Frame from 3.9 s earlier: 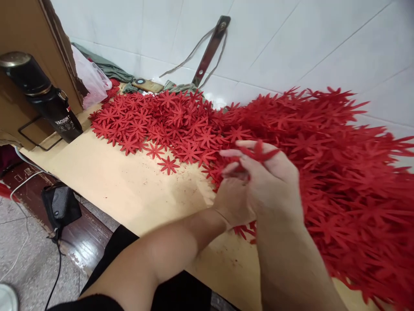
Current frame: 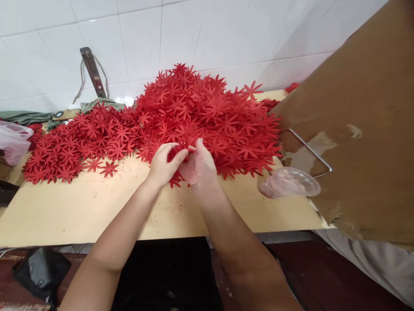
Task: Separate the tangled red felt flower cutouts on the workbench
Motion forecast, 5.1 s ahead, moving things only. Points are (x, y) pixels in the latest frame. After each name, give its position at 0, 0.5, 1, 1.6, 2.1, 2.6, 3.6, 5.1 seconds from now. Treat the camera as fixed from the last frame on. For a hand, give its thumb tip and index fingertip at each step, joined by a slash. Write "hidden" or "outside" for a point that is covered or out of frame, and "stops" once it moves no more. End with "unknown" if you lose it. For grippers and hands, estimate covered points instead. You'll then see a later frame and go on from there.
stack of red felt flower cutouts: (185, 146) (162, 145) (161, 147) (155, 142) (153, 143) (155, 145) (158, 146) (161, 147)
left hand: (187, 150)/(184, 148) (162, 148)/(159, 148) (166, 149)/(160, 153) (154, 144)/(151, 149) (151, 147)/(151, 149) (152, 149)/(158, 148) (159, 146)/(158, 154) (162, 147)/(162, 153)
right hand: (197, 137)/(186, 140) (174, 149)/(176, 148) (164, 148)/(167, 144) unknown

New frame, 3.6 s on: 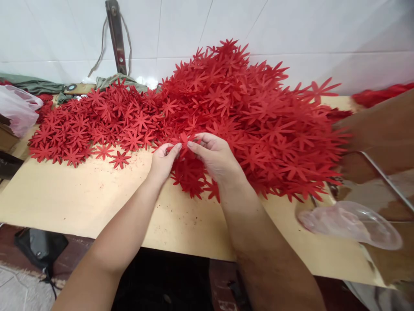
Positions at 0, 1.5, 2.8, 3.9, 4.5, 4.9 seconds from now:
stack of red felt flower cutouts: (183, 142) (186, 144) (194, 148) (191, 142) (192, 144) (188, 145)
left hand: (184, 142)/(179, 151) (188, 145)/(186, 151) (194, 150)/(185, 150) (189, 147)/(185, 142) (189, 149)/(183, 147) (188, 147)/(183, 142)
right hand: (185, 143)/(189, 143) (185, 150)/(189, 141) (232, 130)/(237, 132) (213, 135)/(213, 140) (230, 132)/(229, 132) (190, 146)/(193, 137)

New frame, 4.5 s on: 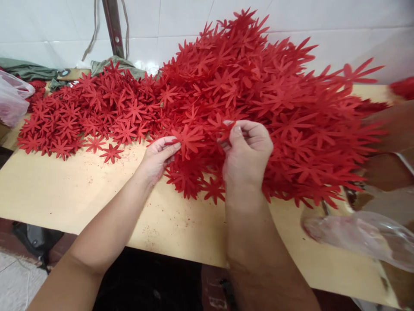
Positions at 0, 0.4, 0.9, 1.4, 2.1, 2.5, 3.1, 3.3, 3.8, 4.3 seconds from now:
stack of red felt flower cutouts: (187, 139) (182, 139) (194, 144) (186, 138) (189, 141) (186, 146) (175, 156) (171, 152) (184, 144) (184, 146)
left hand: (183, 145)/(177, 141) (182, 142)/(177, 137) (194, 150)/(186, 137) (189, 145)/(179, 134) (184, 144)/(177, 140) (175, 146)/(173, 140) (166, 137)/(171, 146) (170, 132)/(173, 141) (180, 147)/(181, 142) (194, 148)/(183, 148)
right hand: (231, 126)/(230, 125) (183, 141)/(188, 131) (209, 129)/(209, 137) (191, 138)/(192, 137) (206, 133)/(211, 134) (208, 130)/(214, 132) (195, 135)/(201, 134) (187, 139)/(191, 137) (195, 134)/(197, 143) (189, 136)/(189, 146)

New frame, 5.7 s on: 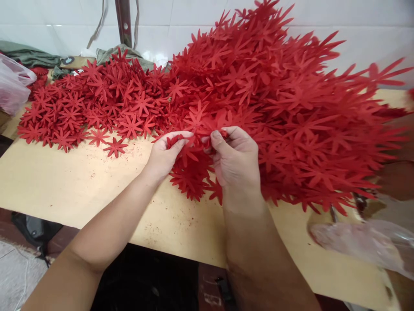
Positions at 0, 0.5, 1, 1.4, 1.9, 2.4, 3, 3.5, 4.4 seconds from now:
stack of red felt flower cutouts: (189, 145) (192, 145) (196, 143) (190, 137) (192, 137) (195, 139) (195, 138) (192, 134) (189, 141)
left hand: (190, 137)/(191, 136) (209, 147)/(196, 144) (202, 143)/(193, 149) (188, 135)/(179, 145) (195, 133)/(183, 148) (194, 136)/(185, 142) (197, 137)/(184, 151) (193, 135)/(186, 143) (187, 132)/(180, 144)
right hand: (211, 129)/(216, 135) (208, 130)/(210, 153) (211, 127)/(206, 139) (232, 124)/(237, 116) (192, 138)/(193, 143) (225, 127)/(220, 120) (196, 136)/(201, 141) (206, 132)/(207, 128) (196, 138)/(197, 136)

